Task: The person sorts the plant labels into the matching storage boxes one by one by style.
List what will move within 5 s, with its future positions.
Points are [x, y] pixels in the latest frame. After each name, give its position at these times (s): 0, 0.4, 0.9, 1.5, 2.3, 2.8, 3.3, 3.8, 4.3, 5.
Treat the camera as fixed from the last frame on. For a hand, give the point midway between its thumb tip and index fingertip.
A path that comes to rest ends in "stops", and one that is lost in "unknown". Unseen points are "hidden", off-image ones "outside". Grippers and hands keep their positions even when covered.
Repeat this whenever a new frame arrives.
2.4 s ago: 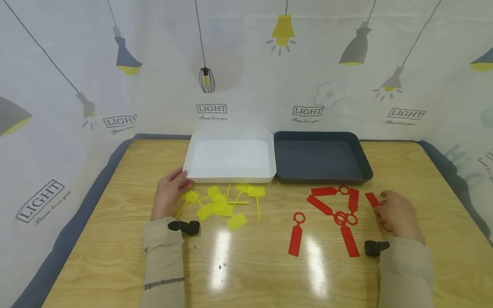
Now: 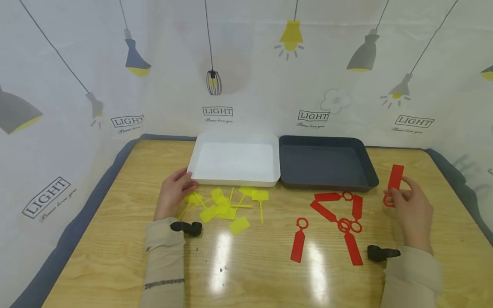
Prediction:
red ring-top plant label: [394, 182] [386, 177] [371, 161] [360, 143] [355, 156] [353, 161] [349, 164] [350, 163] [348, 163] [348, 167]
right hand: [392, 179] [385, 175] [366, 166] [356, 150] [350, 162] [348, 169] [343, 169] [341, 175] [341, 172] [347, 162]

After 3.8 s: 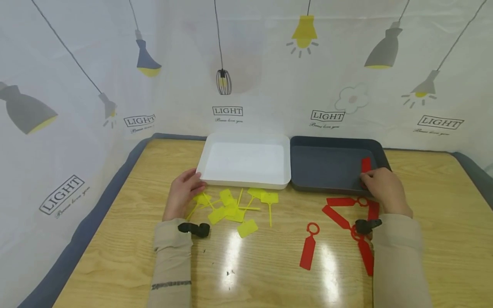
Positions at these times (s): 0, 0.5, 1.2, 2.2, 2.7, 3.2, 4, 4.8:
right hand: [356, 178] [356, 175] [363, 165] [357, 178] [342, 191] [347, 208] [353, 226] [350, 222]

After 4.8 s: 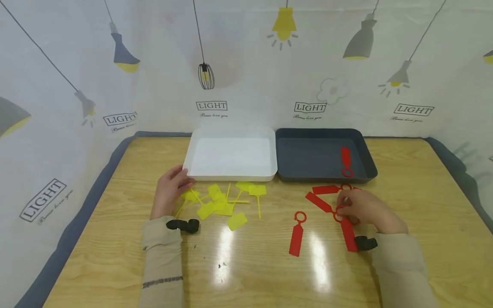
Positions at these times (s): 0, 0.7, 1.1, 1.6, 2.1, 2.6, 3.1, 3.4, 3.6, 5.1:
red ring-top plant label: [347, 230] [345, 222] [343, 219] [340, 212] [334, 209] [328, 207] [327, 208] [325, 205] [325, 204] [331, 187]
right hand: [334, 209] [340, 196] [342, 199] [340, 191] [338, 192] [337, 197] [335, 200] [336, 200] [335, 200] [338, 195]

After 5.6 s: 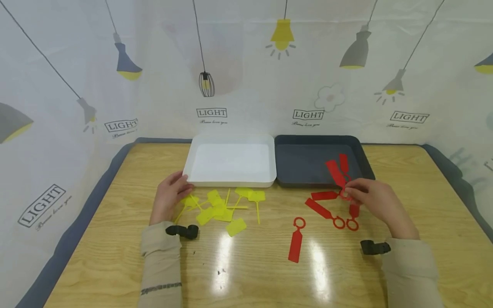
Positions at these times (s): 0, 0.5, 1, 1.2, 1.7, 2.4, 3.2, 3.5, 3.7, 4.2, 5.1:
red ring-top plant label: [337, 177] [341, 171] [344, 164] [341, 162] [335, 158] stops
right hand: [340, 187] [344, 181] [344, 176] [339, 173] [333, 166] [333, 163] [334, 166] [333, 167] [333, 168] [330, 172] [331, 173]

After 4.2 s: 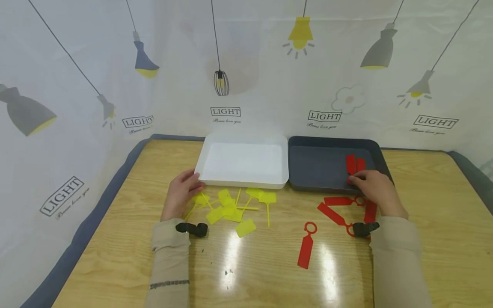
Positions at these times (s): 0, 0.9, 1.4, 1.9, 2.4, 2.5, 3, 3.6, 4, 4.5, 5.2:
right hand: [345, 176] [346, 178] [347, 178] [348, 178] [356, 169] [356, 168] [358, 160] [346, 166] [327, 179] [320, 185] [309, 206]

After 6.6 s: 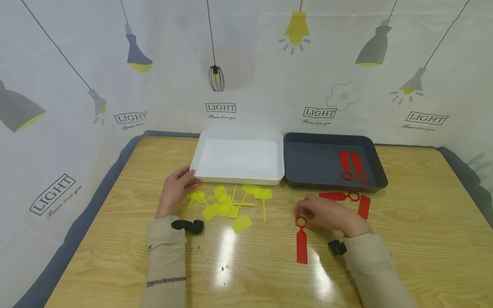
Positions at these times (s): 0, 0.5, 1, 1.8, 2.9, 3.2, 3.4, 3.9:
red ring-top plant label: [302, 241] [292, 239] [286, 230] [286, 214] [307, 173] [314, 159] [320, 156] [333, 158]
right hand: [301, 218] [302, 218] [302, 221] [302, 212] [319, 179] [325, 172] [327, 169] [335, 165]

